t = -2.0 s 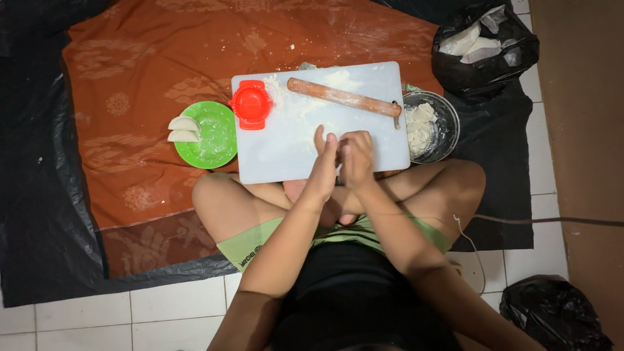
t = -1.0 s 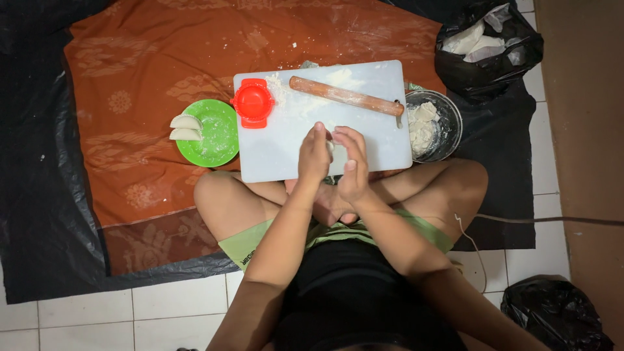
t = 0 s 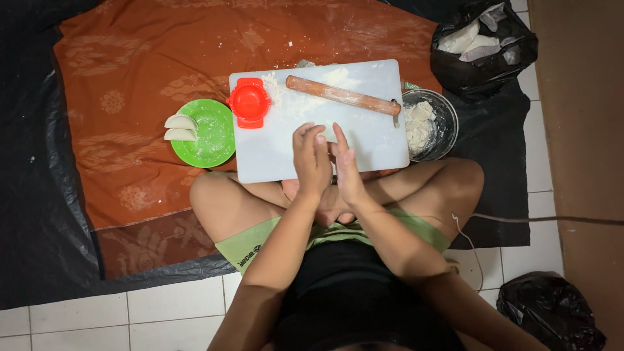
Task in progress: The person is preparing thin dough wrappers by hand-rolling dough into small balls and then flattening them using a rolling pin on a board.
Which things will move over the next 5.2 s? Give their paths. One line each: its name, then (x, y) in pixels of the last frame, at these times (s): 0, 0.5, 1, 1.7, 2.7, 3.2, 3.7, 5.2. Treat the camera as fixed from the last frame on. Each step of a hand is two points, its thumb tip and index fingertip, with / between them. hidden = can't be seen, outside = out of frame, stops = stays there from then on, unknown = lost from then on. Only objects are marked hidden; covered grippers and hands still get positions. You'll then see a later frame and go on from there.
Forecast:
small white dough piece: (340, 141) (329, 137) (362, 143) (337, 151) (326, 151) (354, 152) hidden (318, 152)
left hand: (319, 137)/(326, 129) (317, 127)/(325, 128) (330, 139)/(334, 129) (320, 124)/(329, 132) (317, 126)/(329, 138) (326, 123)/(342, 127) (327, 126)/(326, 117) (301, 127)/(324, 142)
right hand: (353, 152)/(336, 125) (343, 157)/(324, 144) (346, 133)/(351, 144) (353, 148)/(328, 135) (366, 151)/(342, 140) (337, 143)/(347, 147) (361, 149)/(341, 119) (364, 150)/(339, 132)

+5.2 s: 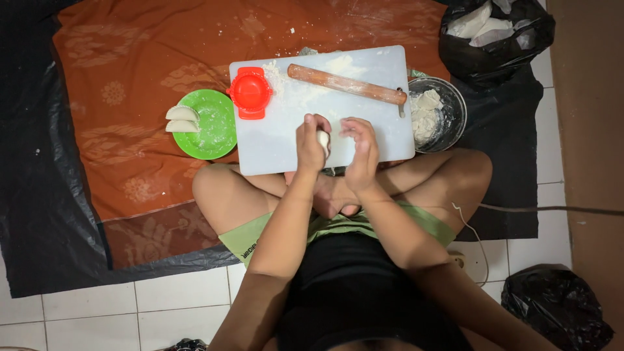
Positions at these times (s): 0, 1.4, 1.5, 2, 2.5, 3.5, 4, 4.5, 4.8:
left hand: (305, 115)/(329, 131) (309, 111)/(319, 118) (307, 105)/(319, 107) (338, 125)/(336, 106) (313, 117)/(327, 133) (316, 118)/(327, 111) (320, 111)/(321, 115) (327, 122)/(335, 115) (317, 118)/(328, 114)
right hand: (370, 140)/(344, 121) (340, 140)/(319, 130) (337, 132)/(325, 135) (365, 123)/(349, 108) (349, 161)/(328, 128) (368, 145)/(348, 113) (343, 139)/(322, 132) (356, 110)/(345, 123) (367, 139)/(341, 110)

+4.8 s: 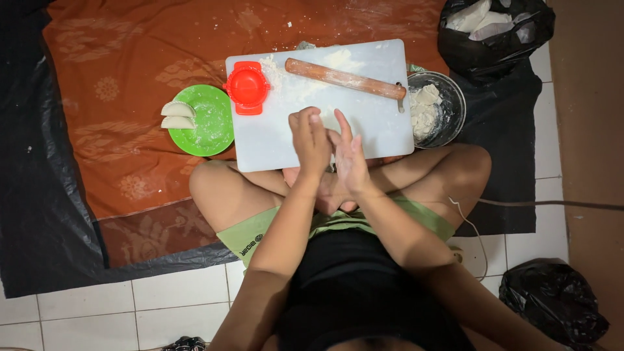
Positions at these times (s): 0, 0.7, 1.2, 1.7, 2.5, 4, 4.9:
left hand: (311, 117)/(322, 112) (304, 101)/(328, 105) (322, 112)/(328, 105) (303, 107)/(318, 111) (315, 113)/(323, 115) (296, 111)/(315, 118) (333, 118)/(332, 103)
right hand: (361, 137)/(336, 108) (333, 120)/(335, 138) (355, 125)/(339, 105) (338, 140)/(317, 123) (352, 129)/(335, 100) (367, 129)/(343, 113) (352, 116)/(339, 104)

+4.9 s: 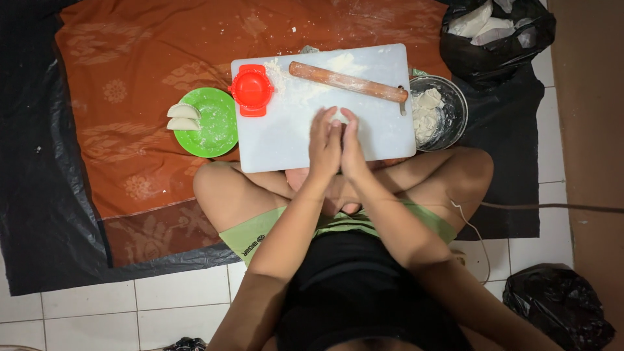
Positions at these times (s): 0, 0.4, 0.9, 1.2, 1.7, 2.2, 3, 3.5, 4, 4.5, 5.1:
small white dough piece: (321, 136) (321, 138) (353, 142) (343, 126) (326, 136) (351, 131) (315, 130) (316, 134) (316, 138) (350, 135) (322, 133)
left hand: (337, 122)/(336, 107) (297, 120)/(317, 120) (322, 113)/(342, 118) (335, 124)/(341, 111) (303, 115)/(327, 123) (305, 111)/(324, 109) (326, 117)/(307, 105) (320, 116)/(330, 107) (312, 114)/(318, 135) (318, 114)/(333, 117) (309, 113)/(323, 118)
right hand: (355, 120)/(343, 108) (360, 140)/(336, 120) (336, 130)/(343, 140) (356, 123)/(344, 127) (352, 150)/(330, 122) (329, 126)/(345, 128) (363, 141)/(337, 118) (361, 109)/(355, 132) (364, 133)/(340, 122) (332, 127)/(346, 139) (368, 138)/(340, 127)

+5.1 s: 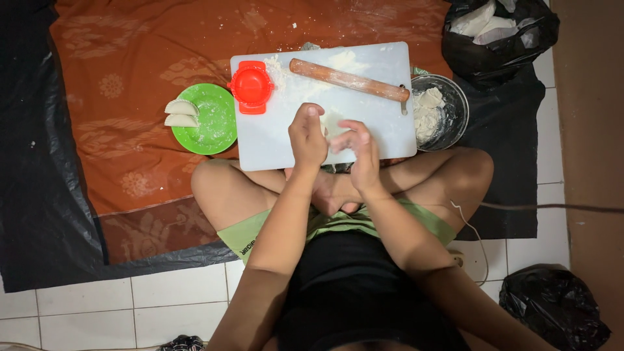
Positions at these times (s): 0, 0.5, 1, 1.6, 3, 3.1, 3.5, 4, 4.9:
small white dough piece: (323, 128) hidden hidden hidden (348, 135) (352, 133) hidden hidden hidden
left hand: (309, 108)/(323, 113) (311, 93)/(328, 105) (340, 123)/(334, 106) (314, 107)/(321, 113) (319, 101)/(338, 109) (320, 109)/(319, 111) (304, 105)/(314, 106) (307, 98)/(323, 112) (306, 108)/(319, 114)
right hand: (369, 134)/(341, 123) (337, 125)/(330, 137) (372, 117)/(336, 112) (340, 133)/(318, 125) (328, 127)/(339, 131) (330, 126)/(345, 135) (353, 135)/(331, 108) (326, 134)/(315, 124) (352, 135)/(331, 109)

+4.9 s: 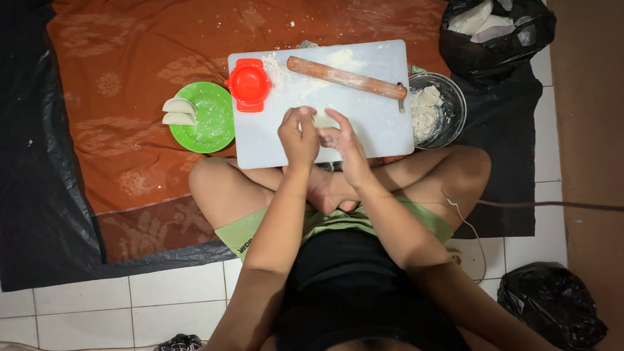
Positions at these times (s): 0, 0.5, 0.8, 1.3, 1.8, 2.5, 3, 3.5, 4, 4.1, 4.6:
small white dough piece: hidden hidden (356, 128) (316, 123) hidden hidden (331, 138) (356, 131) (317, 122) (319, 128) (343, 130)
left hand: (304, 108)/(317, 115) (299, 99)/(312, 105) (317, 111)/(329, 109) (302, 109)/(316, 109) (304, 103)/(317, 111) (324, 112)/(306, 94) (310, 107)/(334, 114) (326, 114)/(327, 106) (302, 107)/(318, 110) (310, 110)/(323, 116) (302, 103)/(325, 106)
right hand: (350, 135)/(329, 109) (336, 123)/(320, 127) (342, 112)/(345, 139) (368, 134)/(339, 108) (333, 132)/(315, 128) (362, 130)/(341, 109) (345, 148)/(321, 127) (333, 121)/(350, 133) (358, 141)/(332, 117) (356, 127)/(334, 125) (326, 118)/(334, 128)

